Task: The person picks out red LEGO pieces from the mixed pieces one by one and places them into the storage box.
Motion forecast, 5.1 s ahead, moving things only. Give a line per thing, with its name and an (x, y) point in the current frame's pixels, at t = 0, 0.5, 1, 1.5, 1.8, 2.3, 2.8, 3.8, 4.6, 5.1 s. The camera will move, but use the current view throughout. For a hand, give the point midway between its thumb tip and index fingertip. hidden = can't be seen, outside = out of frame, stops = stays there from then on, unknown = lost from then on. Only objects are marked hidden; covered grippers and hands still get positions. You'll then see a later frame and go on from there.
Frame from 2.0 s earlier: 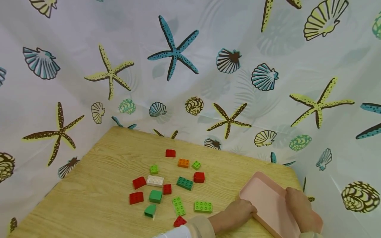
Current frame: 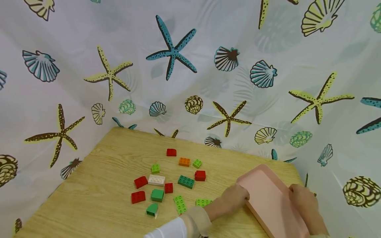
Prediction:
pink plastic tray: (275, 206) (271, 204) (266, 202) (260, 201) (256, 201) (252, 201) (248, 203) (244, 204) (242, 204) (240, 204)
left hand: (246, 195) (240, 191) (235, 187) (228, 184) (224, 182) (221, 181) (219, 180) (216, 181) stops
right hand: (286, 189) (284, 190) (283, 193) (279, 194) (276, 194) (273, 196) (271, 198) (266, 200) stops

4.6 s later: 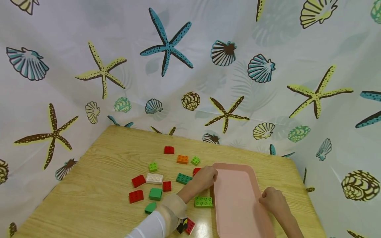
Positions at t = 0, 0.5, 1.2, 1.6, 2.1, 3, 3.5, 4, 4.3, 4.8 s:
left hand: (213, 177) (212, 177) (212, 177) (212, 174) (212, 172) (205, 169) (202, 170) (200, 169) (200, 169) (203, 167)

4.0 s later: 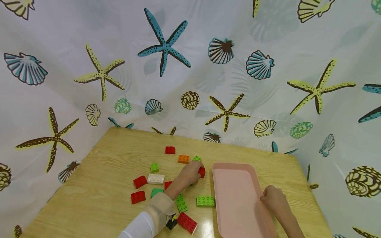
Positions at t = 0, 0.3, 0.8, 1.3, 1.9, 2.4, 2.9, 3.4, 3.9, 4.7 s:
small red square brick: (202, 172) (202, 172) (204, 169) (212, 167) (217, 168) (221, 169) (223, 172) (225, 175) (226, 177) (226, 179)
left hand: (202, 168) (201, 168) (204, 166) (211, 165) (215, 165) (220, 166) (222, 169) (224, 172) stops

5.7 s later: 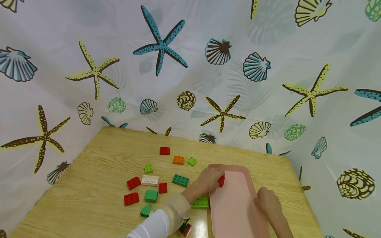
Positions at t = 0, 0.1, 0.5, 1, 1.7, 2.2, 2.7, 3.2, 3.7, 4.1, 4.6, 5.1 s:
left hand: (221, 176) (221, 176) (221, 174) (219, 171) (214, 172) (207, 177) (202, 180) (201, 186) (199, 194) (197, 202) (195, 207) (193, 210)

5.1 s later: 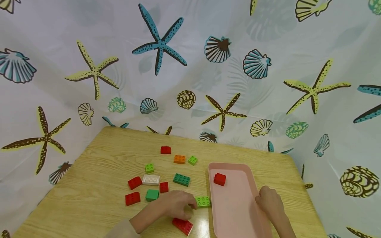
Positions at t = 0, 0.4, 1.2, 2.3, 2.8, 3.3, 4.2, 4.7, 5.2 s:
long red rectangular brick: (183, 225) (184, 227) (185, 224) (187, 222) (188, 221) (192, 215) (205, 203) (219, 201) (225, 201)
left hand: (195, 209) (194, 214) (189, 222) (188, 219) (190, 217) (194, 212) (206, 199) (219, 198) (225, 198)

